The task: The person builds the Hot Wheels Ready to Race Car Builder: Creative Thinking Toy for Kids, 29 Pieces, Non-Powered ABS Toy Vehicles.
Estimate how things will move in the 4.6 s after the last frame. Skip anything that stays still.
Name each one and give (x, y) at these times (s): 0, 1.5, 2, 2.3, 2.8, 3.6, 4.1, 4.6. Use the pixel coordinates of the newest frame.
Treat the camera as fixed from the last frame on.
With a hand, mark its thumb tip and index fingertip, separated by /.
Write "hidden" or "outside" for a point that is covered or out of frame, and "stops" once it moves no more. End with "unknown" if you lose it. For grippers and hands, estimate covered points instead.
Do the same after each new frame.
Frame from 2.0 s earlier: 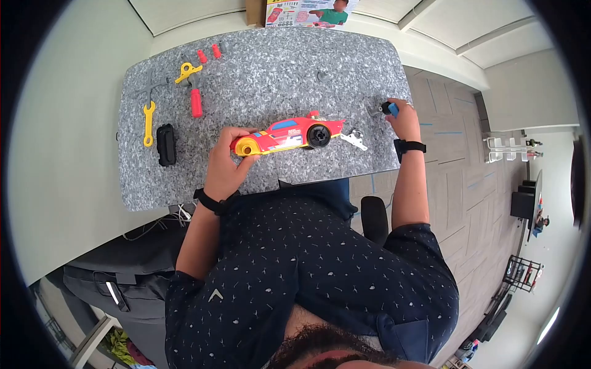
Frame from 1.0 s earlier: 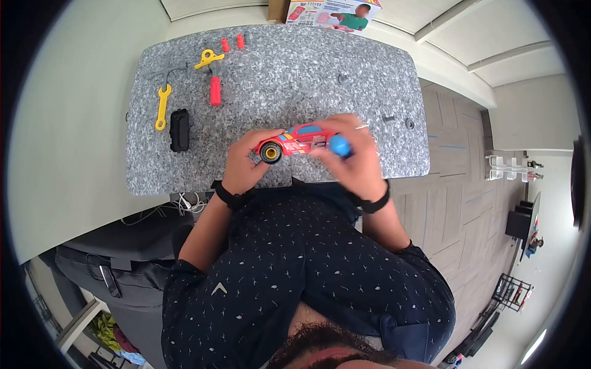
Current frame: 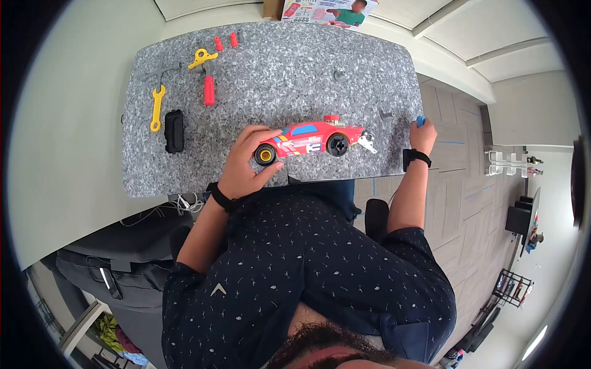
red and yellow toy car: (308, 139) (311, 134) (306, 137) (306, 138) (311, 133) (329, 132) (327, 121) (298, 130)
blue-handled toy screwdriver: (420, 122) (279, 157) (386, 136) (387, 123) (299, 155) (275, 140) (268, 131) (264, 122)
silver ring-shaped wheel rim: hidden (261, 153) (265, 155) (265, 155) (264, 157) (265, 165) (260, 146) hidden
gray toy screw: (386, 115) (386, 115) (386, 115) hidden hidden (253, 168) hidden hidden
left hand: (281, 165)/(279, 132) (273, 165)/(275, 131) (274, 165)/(278, 132) (275, 166)/(277, 132) (280, 168)/(277, 134) (286, 169)/(279, 140) (278, 149)/(272, 127) (266, 143)/(265, 127)
right hand: (412, 121)/(420, 122) (265, 167)/(267, 145) (375, 131)/(384, 119) (377, 123)/(386, 108) (277, 166)/(269, 158) (266, 164)/(262, 155) (266, 149)/(243, 126) (260, 136)/(250, 104)

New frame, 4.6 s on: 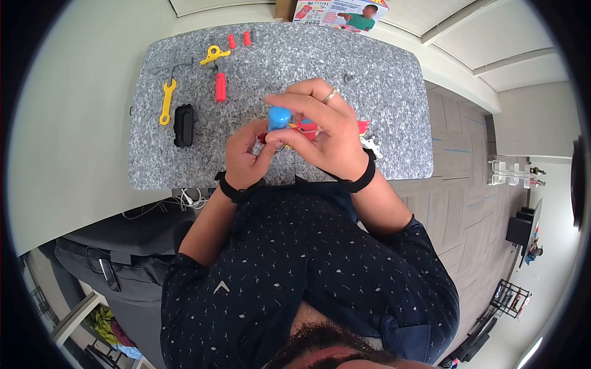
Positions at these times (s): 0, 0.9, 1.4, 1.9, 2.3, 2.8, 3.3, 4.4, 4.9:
red and yellow toy car: (309, 130) (306, 136) (335, 122) (331, 123) (316, 131) (316, 127) (264, 119) stops
blue-handled toy screwdriver: (279, 118) (285, 131) (269, 131) (274, 132) (418, 125) (382, 149) (370, 153) (359, 107) (359, 89)
black toy wheel: hidden hidden hidden (271, 148) (282, 144) (294, 139) (304, 134) (299, 139) (298, 138)
chrome toy bumper: (371, 146) (371, 146) (371, 146) (371, 146) (371, 146) (369, 142) (359, 146) (289, 161) (290, 159)
left hand: (276, 141)/(277, 125) (276, 147)/(279, 124) (276, 148)/(280, 132) (282, 153)/(280, 135) (291, 155)/(303, 120) (296, 145)/(297, 114) (267, 139)/(261, 118) (270, 148)/(255, 119) (270, 146)/(254, 117)
right hand: (275, 132)/(267, 100) (272, 144)/(265, 115) (273, 140)/(257, 116) (278, 140)/(265, 114) (404, 123)/(412, 109) (371, 150)/(381, 143) (348, 146)/(352, 141) (350, 108)/(350, 92) (344, 90)/(344, 78)

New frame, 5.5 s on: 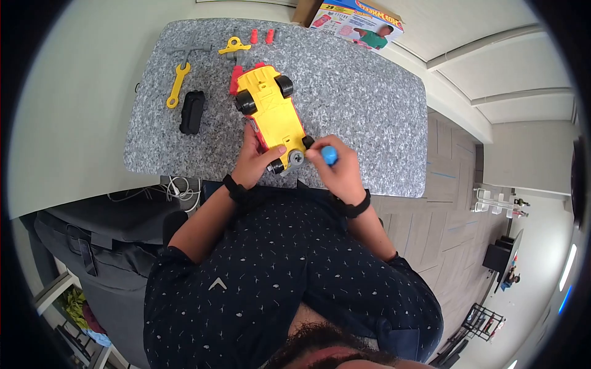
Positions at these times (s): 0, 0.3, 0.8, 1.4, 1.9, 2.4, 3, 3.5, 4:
red and yellow toy car: (273, 117) (272, 117) (273, 116) (272, 114) (272, 114) (273, 115) (279, 104) (310, 118) (313, 97)
blue-handled toy screwdriver: (329, 156) (358, 166) (329, 171) (328, 170) (326, 170) (323, 170) (358, 168) (374, 142) (365, 119)
left hand: (282, 148)/(267, 115) (282, 147)/(265, 113) (282, 146)/(263, 114) (281, 145)/(260, 112) (282, 144)/(260, 112) (281, 144)/(260, 113) (279, 145)/(258, 105) (282, 138)/(295, 105) (284, 112)/(304, 83)
right hand: (312, 153)/(314, 150) (342, 157)/(348, 154) (320, 177)/(324, 166) (320, 175)/(332, 150) (321, 172)/(334, 141) (317, 174)/(327, 150) (338, 165)/(346, 160) (357, 133)/(357, 122) (360, 113)/(360, 108)

